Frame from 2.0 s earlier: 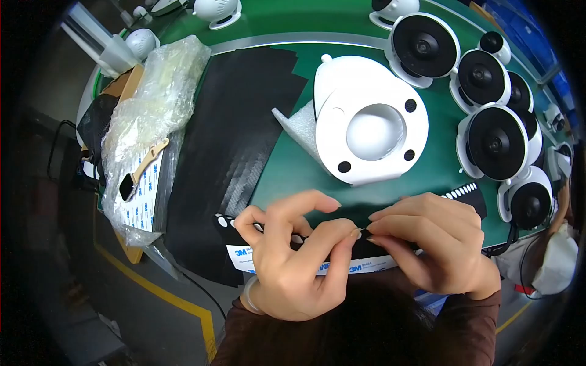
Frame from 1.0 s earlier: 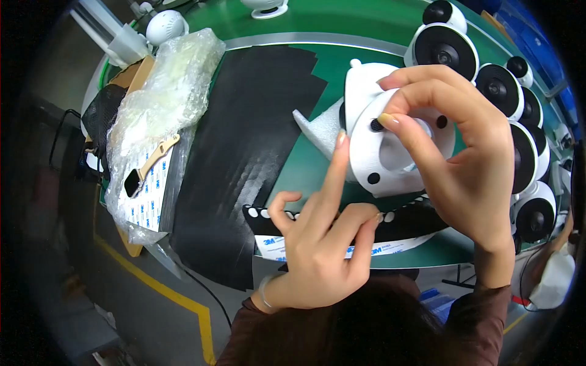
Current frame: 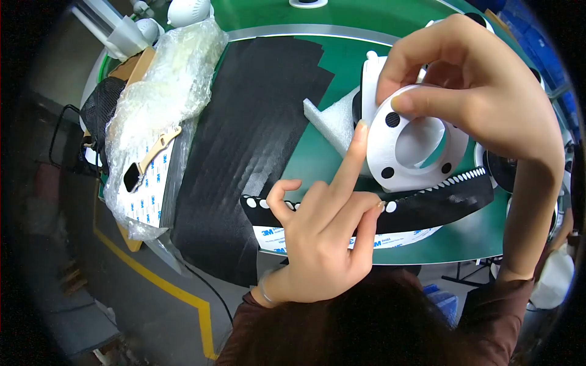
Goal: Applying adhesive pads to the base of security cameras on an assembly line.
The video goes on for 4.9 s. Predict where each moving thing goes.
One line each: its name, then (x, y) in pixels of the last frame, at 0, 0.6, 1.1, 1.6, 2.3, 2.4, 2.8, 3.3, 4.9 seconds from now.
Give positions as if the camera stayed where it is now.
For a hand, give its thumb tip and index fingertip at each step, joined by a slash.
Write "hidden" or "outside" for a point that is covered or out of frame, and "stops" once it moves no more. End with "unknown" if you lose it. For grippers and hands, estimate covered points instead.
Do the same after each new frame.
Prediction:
white security camera: (407, 126) outside outside (510, 44) stops
white security camera: (309, 3) (309, 3) (309, 3) outside (127, 44) (140, 42) (148, 46) stops
white security camera: (190, 11) (190, 11) (190, 11) (190, 11) (190, 11) (190, 11) outside (72, 97) (382, 121)
black adhesive pad sheet: (385, 218) (374, 215) (377, 220) (378, 219) (373, 206) (378, 207) (382, 212) (379, 208) (383, 218)
left hand: (361, 213)/(365, 214) (354, 214)/(352, 217) (361, 216)/(359, 220) (359, 213)/(359, 215) (362, 207)/(360, 203) (364, 207)/(362, 203) (370, 207)/(367, 202) (368, 199)/(363, 199) (329, 167)/(318, 146)
right hand: (380, 119)/(376, 77) outside (314, 20)/(312, 22) outside (119, 53)/(145, 17) (124, 31)/(156, 18) outside (90, 120)/(96, 37) (363, 118)/(351, 81)

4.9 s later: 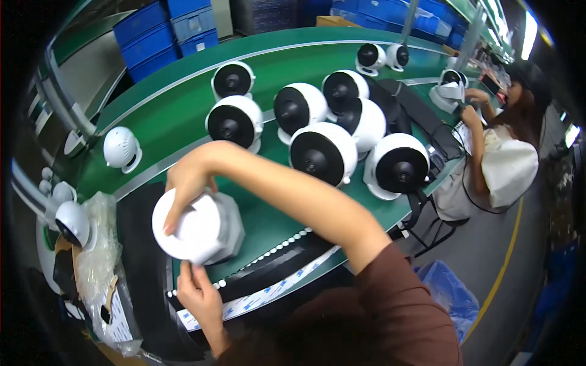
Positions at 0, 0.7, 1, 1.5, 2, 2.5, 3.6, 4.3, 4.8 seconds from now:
white security camera: (195, 225) (184, 236) (184, 236) (184, 236) (184, 236) (184, 236) (184, 236) (185, 225) (188, 222)
black adhesive pad sheet: (256, 274) (249, 291) (245, 297) (244, 297) (244, 295) (242, 296) (217, 283) (236, 284) (236, 282)
left hand: (195, 264)/(185, 255) (228, 292)/(221, 290) (238, 299)/(232, 301) (233, 295)/(233, 296) (231, 294)/(230, 295) (230, 294)/(227, 296) (210, 287)/(207, 287) (228, 286)/(224, 287) (228, 288)/(223, 287)
right hand: (174, 237)/(179, 206) (201, 236)/(185, 195) (254, 291)/(252, 280) (254, 285)/(243, 280) (253, 283)/(242, 277) (247, 285)/(239, 279) (246, 275)/(237, 273) (204, 246)/(204, 242) (207, 246)/(209, 244)

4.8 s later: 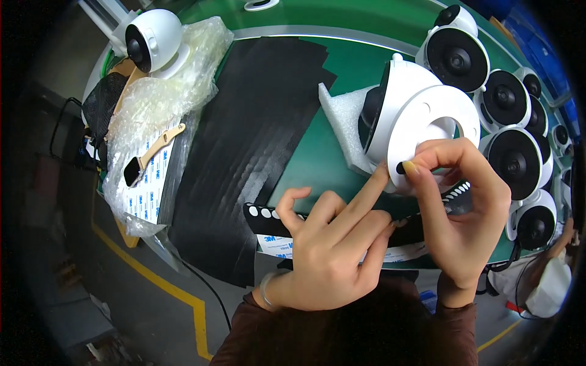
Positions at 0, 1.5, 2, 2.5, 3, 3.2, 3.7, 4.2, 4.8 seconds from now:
black adhesive pad sheet: (397, 232) (405, 231) (407, 234) (407, 235) (412, 250) (414, 251) (421, 251) (421, 252) (405, 235)
round black pad: (401, 168) (384, 162) stops
round black pad: hidden hidden (450, 180) (448, 171) stops
left hand: (374, 232)/(375, 228) (381, 227)/(388, 222) (386, 233)/(395, 223) (385, 236)/(392, 227) (390, 245)/(397, 240) (398, 243)/(404, 242) (399, 243)/(411, 241) (394, 243)/(406, 240) (383, 230)/(393, 222)
right hand: (419, 171)/(425, 170) (467, 218)/(469, 212) (457, 182)/(458, 175) (455, 167)/(478, 150) (430, 249)/(438, 231) (424, 253)/(432, 240) (431, 248)/(441, 235) (433, 246)/(443, 235) (481, 145)/(477, 139)

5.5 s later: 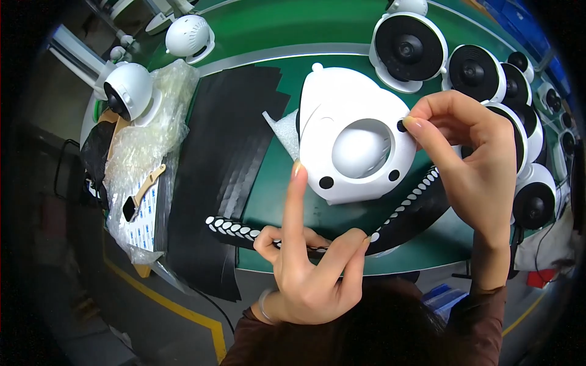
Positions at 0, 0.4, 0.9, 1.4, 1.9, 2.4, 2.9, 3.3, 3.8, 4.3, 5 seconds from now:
white security camera: (355, 135) (353, 133) (353, 133) (353, 133) (353, 133) (353, 133) (353, 133) (340, 132) (342, 125) (312, 132) (277, 31)
white foam holder: (286, 132) (286, 132) (286, 132) (286, 132) (286, 132) (286, 132) (286, 132) (286, 132) (286, 132) (286, 132) (364, 131)
black adhesive pad sheet: (374, 243) (364, 254) (375, 255) (375, 252) (371, 254) (371, 253) (367, 244) (359, 226) (369, 219) (360, 220) (351, 229)
left hand: (351, 243)/(354, 237) (344, 248)/(349, 244) (352, 245)/(359, 243) (349, 239)/(360, 239) (350, 241)/(356, 242) (343, 239)/(354, 240) (342, 229)/(348, 229) (340, 222)/(339, 215) (350, 216)/(345, 215) (346, 218)/(340, 221) (336, 229)/(335, 224)
right hand: (411, 122)/(416, 120) (448, 157)/(441, 118) (397, 244)/(399, 235) (394, 244)/(395, 234) (391, 244)/(393, 235) (389, 241)/(392, 232) (393, 234)/(392, 230) (362, 116)/(366, 108) (344, 117)/(348, 110) (338, 114)/(341, 75) (314, 7)/(306, 9)

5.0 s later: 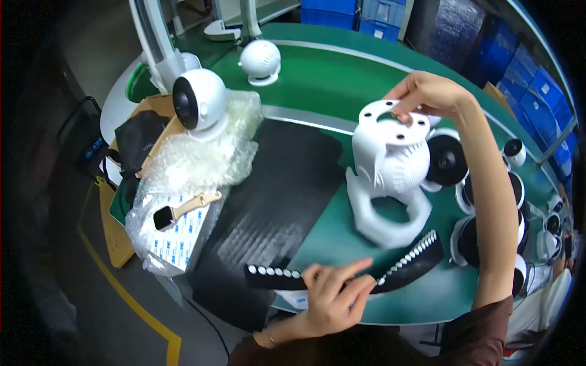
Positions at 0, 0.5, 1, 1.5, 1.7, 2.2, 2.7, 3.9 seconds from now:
white security camera: (392, 146) (347, 77) (401, 102) stops
white security camera: (260, 61) (260, 61) (260, 61) (260, 61) (260, 61) (260, 61) (336, 71) (399, 204)
white foam holder: (388, 210) (381, 161) (381, 161) (397, 189) (380, 195) (363, 207) stops
black adhesive pad sheet: (377, 285) (375, 289) (379, 283) (373, 280) (371, 282) (376, 285) (319, 278) (381, 267)
left hand: (365, 283)/(368, 280) (365, 287)/(366, 283) (366, 278)/(369, 276) (365, 273)/(367, 272) (363, 275)/(364, 276) (369, 284)/(370, 281) (379, 289)/(378, 288) (371, 259)/(370, 259)
right hand: (394, 109)/(385, 104) (354, 89)/(353, 85) (365, 122)/(365, 120) (394, 221)/(395, 199) (369, 231)/(373, 205) (356, 134)/(365, 108) (336, 87)/(350, 49) (398, 161)/(380, 154)

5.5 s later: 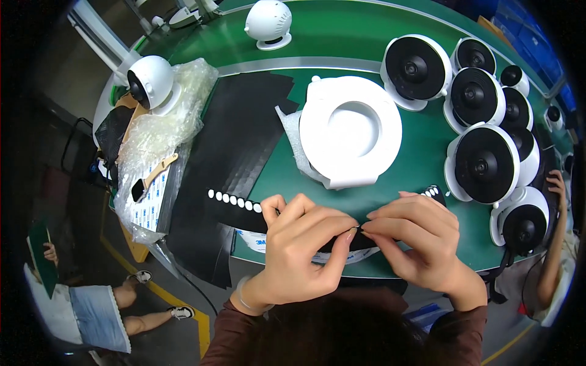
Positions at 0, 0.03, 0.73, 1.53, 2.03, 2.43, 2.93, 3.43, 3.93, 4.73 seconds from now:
black adhesive pad sheet: (357, 239) (357, 239) (348, 226) (356, 227) (340, 247) (360, 240) (367, 240) (360, 242) (390, 252) (365, 228)
round black pad: hidden hidden (346, 159) (333, 162) (324, 159) stops
left hand: (343, 233)/(349, 229) (344, 233)/(349, 230) (332, 226)/(334, 218) (341, 234)/(340, 225) (320, 245)/(323, 235) (339, 237)/(346, 232) (350, 231)/(355, 231) (345, 231)/(349, 231) (368, 244)/(375, 245) (347, 231)/(350, 219)
right hand: (374, 233)/(377, 224) (374, 232)/(377, 224) (360, 157)/(363, 150) (345, 159)/(353, 157) (383, 230)/(373, 199) (381, 239)/(379, 222) (380, 232)/(381, 223) (377, 234)/(376, 224) (403, 245)/(405, 237) (403, 156)/(404, 152)

